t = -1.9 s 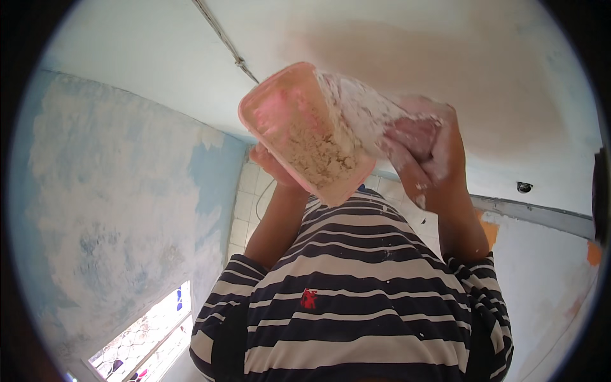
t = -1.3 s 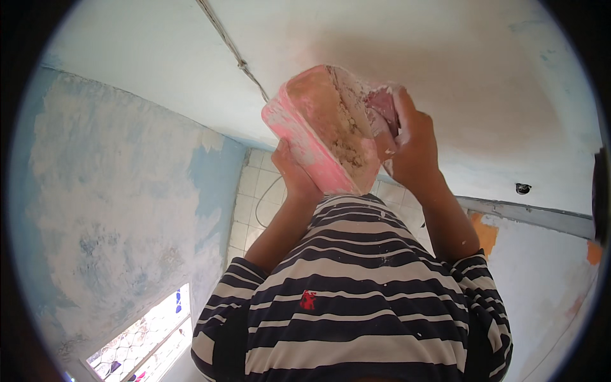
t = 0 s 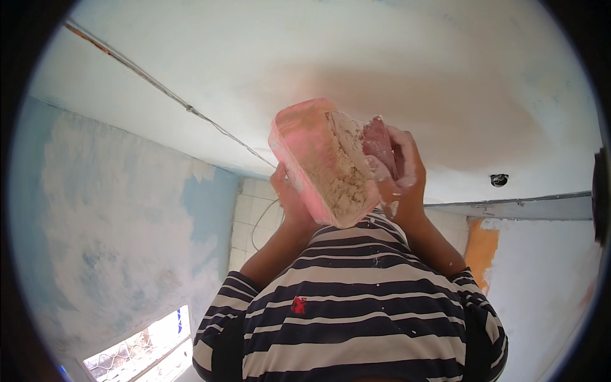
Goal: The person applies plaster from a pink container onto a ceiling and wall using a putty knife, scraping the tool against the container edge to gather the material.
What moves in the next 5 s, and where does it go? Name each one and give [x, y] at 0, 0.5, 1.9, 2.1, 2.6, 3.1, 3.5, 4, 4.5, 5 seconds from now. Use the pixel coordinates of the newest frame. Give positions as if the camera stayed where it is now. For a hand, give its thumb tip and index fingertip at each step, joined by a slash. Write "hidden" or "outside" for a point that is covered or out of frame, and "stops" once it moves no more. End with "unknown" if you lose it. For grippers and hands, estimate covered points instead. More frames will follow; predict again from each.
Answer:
pink plastic container: [322, 162] [327, 158] [278, 165] [267, 167] [220, 176] [202, 177] [190, 184] [191, 183] [194, 179] [192, 176]
plaster-covered red putty knife: [366, 148] [372, 146] [332, 208] [321, 211] [256, 206] [220, 204] [218, 149] [229, 180] [240, 170] [250, 174]
left hand: [287, 159]/[310, 144] [289, 154]/[316, 135] [246, 178]/[265, 153] [235, 182]/[252, 156] [196, 198]/[205, 173] [187, 204]/[194, 176] [180, 202]/[187, 167] [180, 208]/[186, 179] [182, 201]/[185, 173] [178, 198]/[179, 169]
right hand: [373, 160]/[379, 134] [382, 165]/[381, 144] [353, 225]/[352, 210] [343, 231]/[343, 215] [280, 223]/[282, 208] [245, 217]/[245, 204] [224, 136]/[232, 123] [230, 165]/[236, 154] [242, 159]/[243, 151] [248, 159]/[251, 153]

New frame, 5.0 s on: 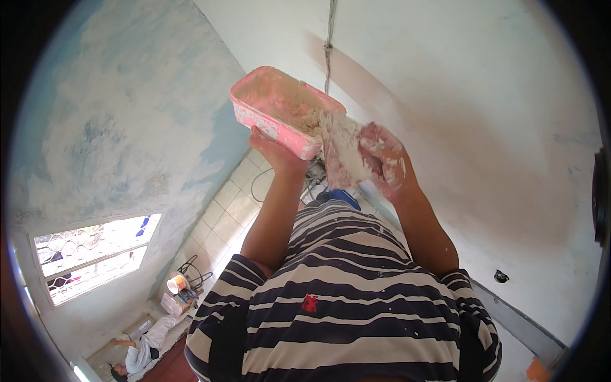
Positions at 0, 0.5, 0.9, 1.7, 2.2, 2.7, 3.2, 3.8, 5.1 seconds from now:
pink plastic container: [284, 111] [280, 109] [277, 104] [262, 106] [274, 109] [307, 122] [297, 122] [303, 131] [317, 120]
plaster-covered red putty knife: [355, 153] [368, 145] [373, 165] [356, 145] [394, 127] [390, 168] [368, 171] [371, 152] [391, 171]
left hand: [255, 124]/[272, 93] [250, 125]/[265, 97] [243, 122]/[256, 96] [229, 129]/[235, 101] [228, 132]/[246, 98] [260, 135]/[284, 104] [260, 136]/[281, 111] [263, 139]/[292, 116] [278, 119]/[303, 105]
right hand: [368, 141]/[365, 133] [384, 130]/[377, 117] [384, 152]/[377, 134] [375, 169]/[364, 154] [421, 126]/[416, 88] [396, 145]/[382, 120] [372, 148]/[360, 133] [381, 141]/[373, 117] [398, 196]/[392, 184]

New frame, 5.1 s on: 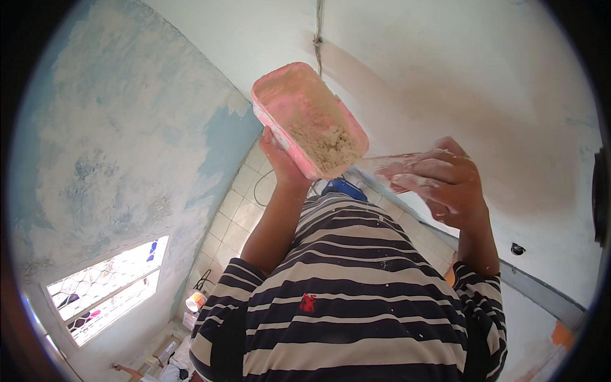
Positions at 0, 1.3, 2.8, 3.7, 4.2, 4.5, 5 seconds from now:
pink plastic container: [308, 120] [331, 126] [328, 128] [346, 127] [354, 131] stops
plaster-covered red putty knife: [399, 167] [359, 132] [389, 133] [408, 121] [377, 137] [385, 140] [400, 137]
left hand: [268, 127]/[291, 107] [296, 124]/[327, 109] [290, 124]/[318, 104] [315, 116]/[344, 102] [319, 119]/[347, 105] [317, 118]/[352, 104] [315, 121]/[347, 106]
right hand: [410, 193]/[402, 182] [376, 143]/[375, 117] [391, 141]/[401, 136] [427, 122]/[437, 120] [382, 137]/[392, 131] [395, 141]/[400, 134] [408, 136]/[420, 135]

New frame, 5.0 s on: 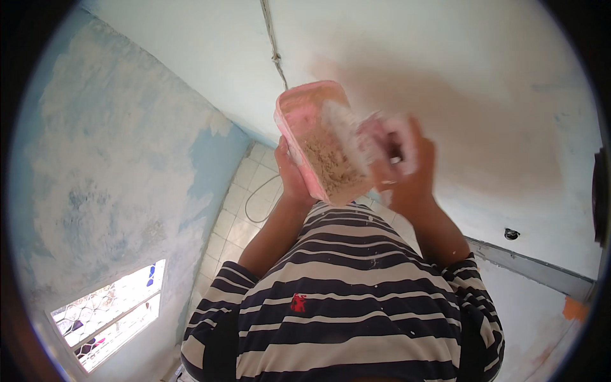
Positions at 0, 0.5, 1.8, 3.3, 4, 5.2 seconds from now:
pink plastic container: [321, 141] [321, 137] [315, 139] [311, 139] stops
plaster-covered red putty knife: [358, 139] [339, 144] [335, 149] [358, 128] [332, 152] [336, 157]
left hand: [283, 135]/[313, 116] [285, 131]/[316, 113] [278, 133]/[309, 113] [274, 137]/[302, 119] [269, 143]/[294, 121] [272, 143]/[302, 122]
right hand: [365, 137]/[378, 135] [355, 144]/[357, 139] [344, 150]/[354, 147] [374, 129]/[379, 123] [344, 150]/[344, 146] [345, 159]/[345, 146]

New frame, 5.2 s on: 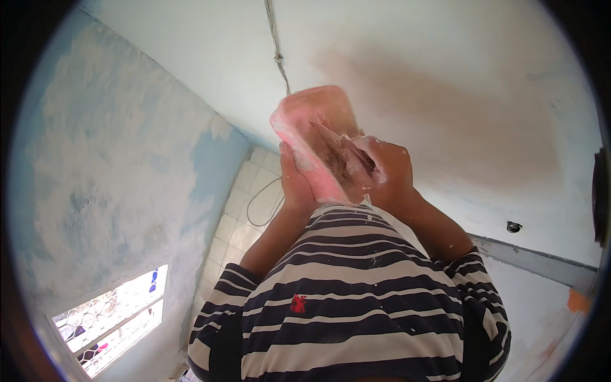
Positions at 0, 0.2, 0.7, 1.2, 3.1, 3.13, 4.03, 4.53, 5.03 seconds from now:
pink plastic container: [318, 143] [319, 138] [328, 144] [327, 141] [313, 174] [312, 176] [302, 172] [304, 179] [309, 186]
plaster-covered red putty knife: [345, 154] [377, 126] [365, 146] [377, 144] [336, 157] [333, 160] [318, 162] [320, 172] [324, 182]
left hand: [280, 143]/[309, 123] [281, 140]/[305, 120] [284, 145]/[313, 126] [286, 142]/[311, 126] [283, 177]/[299, 155] [282, 181]/[297, 158] [279, 175]/[294, 161] [284, 178]/[298, 168] [294, 178]/[308, 174]
right hand: [353, 156]/[353, 143] [385, 138]/[389, 125] [369, 140]/[371, 130] [383, 144]/[384, 129] [369, 158]/[366, 139] [371, 161]/[368, 143] [398, 187]/[392, 179] [365, 198]/[365, 188] [326, 191]/[331, 184]

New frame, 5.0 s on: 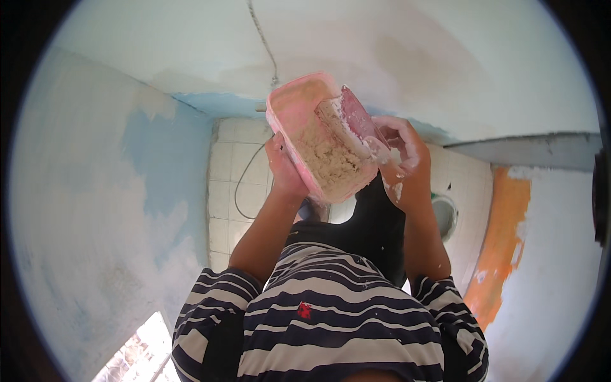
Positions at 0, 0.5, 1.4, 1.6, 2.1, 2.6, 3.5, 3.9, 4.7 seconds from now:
pink plastic container: [318, 138] [343, 116] [379, 95] [393, 95] [386, 83] [379, 82] [370, 85] [388, 70] [364, 77]
plaster-covered red putty knife: [349, 121] [384, 105] [399, 101] [410, 106] [404, 100] [398, 102] [425, 116] [461, 110] [440, 106]
left hand: [278, 131]/[307, 114] [304, 98]/[337, 92] [368, 95]/[370, 81] [381, 97]/[384, 78] [380, 93]/[377, 71] [374, 96]/[369, 71] [358, 81]/[363, 74] [361, 69]/[389, 71] [357, 78]/[351, 66]
right hand: [373, 139]/[377, 120] [402, 120]/[402, 107] [398, 111]/[408, 105] [409, 113]/[418, 110] [404, 108]/[409, 111] [399, 110]/[404, 109] [423, 128]/[425, 123] [459, 135]/[473, 129] [448, 121]/[450, 117]

